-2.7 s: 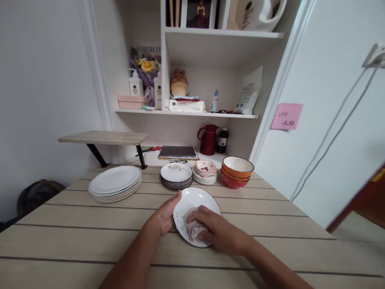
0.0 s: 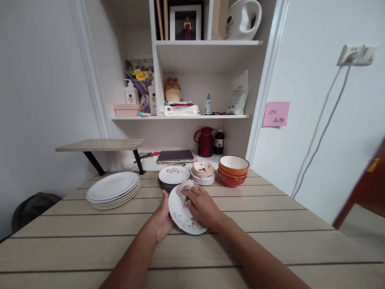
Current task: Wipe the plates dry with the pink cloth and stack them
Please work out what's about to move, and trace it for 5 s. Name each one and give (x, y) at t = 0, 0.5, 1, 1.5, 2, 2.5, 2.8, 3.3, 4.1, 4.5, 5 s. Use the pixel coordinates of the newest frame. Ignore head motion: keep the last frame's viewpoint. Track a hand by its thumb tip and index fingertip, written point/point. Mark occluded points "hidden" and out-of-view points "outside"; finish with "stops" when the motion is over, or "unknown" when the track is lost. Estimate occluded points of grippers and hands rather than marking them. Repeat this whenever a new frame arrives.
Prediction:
white floral plate: (189, 209) (188, 210) (192, 208) (189, 208) (191, 208) (199, 205) (199, 206) (201, 209) (192, 213) stops
pink cloth: (186, 193) (203, 217) (194, 189) (185, 193) (196, 213) (191, 194) (191, 198) (204, 190) (195, 196) (189, 199) (191, 208)
left hand: (169, 191)/(185, 192) (171, 191)/(184, 194) (176, 192)/(188, 192) (177, 193)/(185, 192) (181, 197)/(186, 194) (184, 201)/(189, 196) (183, 200)/(188, 198) (187, 205)/(187, 195) (184, 206)/(186, 200) (185, 208)/(187, 199) (182, 198)/(187, 196)
right hand: (189, 206)/(180, 194) (208, 226)/(197, 216) (196, 197)/(190, 188) (190, 204)/(180, 200) (203, 223)/(191, 210) (197, 201)/(188, 193) (196, 203)/(185, 194) (199, 212)/(198, 184) unknown

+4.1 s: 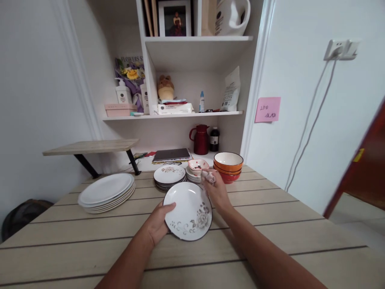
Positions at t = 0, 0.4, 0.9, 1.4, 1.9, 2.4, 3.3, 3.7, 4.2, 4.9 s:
pink cloth: (190, 194) (184, 198) (187, 207) (197, 201) (182, 204) (186, 226) (193, 196) (182, 202) (175, 197) (194, 193)
left hand: (179, 205)/(182, 199) (180, 207)/(183, 197) (177, 197)/(183, 195) (171, 193)/(185, 195) (171, 192)/(186, 196) (170, 192)/(187, 195) (169, 193)/(183, 195) (170, 193)/(184, 194) stops

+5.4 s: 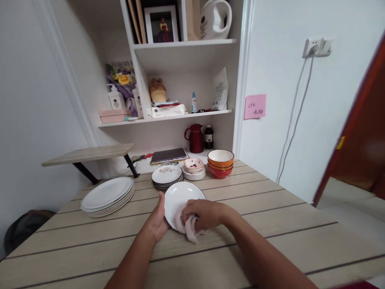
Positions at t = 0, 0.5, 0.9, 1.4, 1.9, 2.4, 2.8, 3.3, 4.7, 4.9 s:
pink cloth: (188, 223) (179, 191) (193, 216) (173, 194) (197, 198) (173, 207) (196, 195) (171, 199) (198, 195) (195, 195)
left hand: (165, 192)/(181, 192) (170, 193)/(182, 193) (166, 192)/(181, 193) (167, 192)/(181, 191) (170, 194)/(182, 194) (164, 192)/(182, 192) (169, 193)/(182, 194) (167, 192)/(181, 192) (175, 196)/(182, 196) (176, 196)/(182, 196)
right hand: (197, 231)/(185, 223) (184, 202)/(178, 191) (201, 227)/(192, 215) (179, 211)/(173, 199) (201, 204)/(198, 194) (181, 223)/(173, 215) (199, 205)/(197, 198) (181, 220)/(171, 203) (196, 179)/(197, 175) (198, 178)/(200, 174)

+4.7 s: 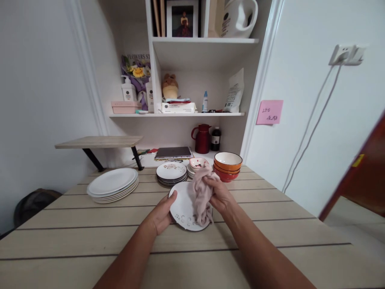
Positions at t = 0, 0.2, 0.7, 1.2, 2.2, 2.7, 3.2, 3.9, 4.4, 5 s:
pink cloth: (203, 194) (199, 194) (201, 199) (185, 213) (187, 212) (191, 203) (187, 205) (183, 191) (176, 217) (188, 218)
left hand: (179, 192)/(185, 194) (179, 193)/(185, 194) (180, 193)/(185, 194) (181, 194)/(185, 193) (179, 193)/(185, 194) (180, 193)/(186, 193) (177, 191)/(185, 194) (170, 188)/(187, 192) stops
right hand: (202, 178)/(202, 174) (204, 177)/(205, 174) (202, 184)/(202, 178) (184, 200)/(182, 196) (197, 226)/(188, 210) (199, 191)/(193, 190) (192, 215)/(184, 211) (189, 199)/(183, 193) (182, 226)/(179, 218) (195, 224)/(191, 220)

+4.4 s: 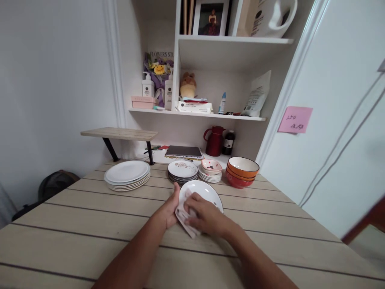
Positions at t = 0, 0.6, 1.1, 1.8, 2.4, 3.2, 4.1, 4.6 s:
pink cloth: (187, 214) (198, 217) (209, 204) (208, 200) (197, 190) (204, 198) (205, 214) (206, 196)
right hand: (192, 224)/(189, 216) (206, 225)/(201, 220) (213, 207)/(209, 202) (211, 202)/(207, 197) (200, 198)/(196, 192) (207, 201)/(203, 197) (213, 219)/(208, 214) (210, 198)/(206, 195)

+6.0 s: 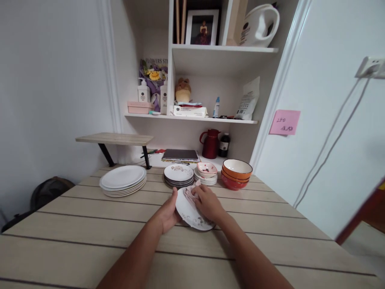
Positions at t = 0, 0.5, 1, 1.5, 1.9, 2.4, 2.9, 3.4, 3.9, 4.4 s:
pink cloth: (192, 193) (183, 205) (195, 219) (198, 205) (183, 202) (193, 219) (199, 203) (186, 196) (192, 213) (199, 203)
right hand: (197, 201)/(192, 196) (187, 210)/(183, 204) (204, 224)/(199, 219) (205, 209)/(199, 205) (187, 208)/(184, 203) (203, 225)/(198, 220) (205, 209)/(200, 205) (191, 206)/(186, 200) (200, 220)/(196, 216) (204, 208)/(199, 203)

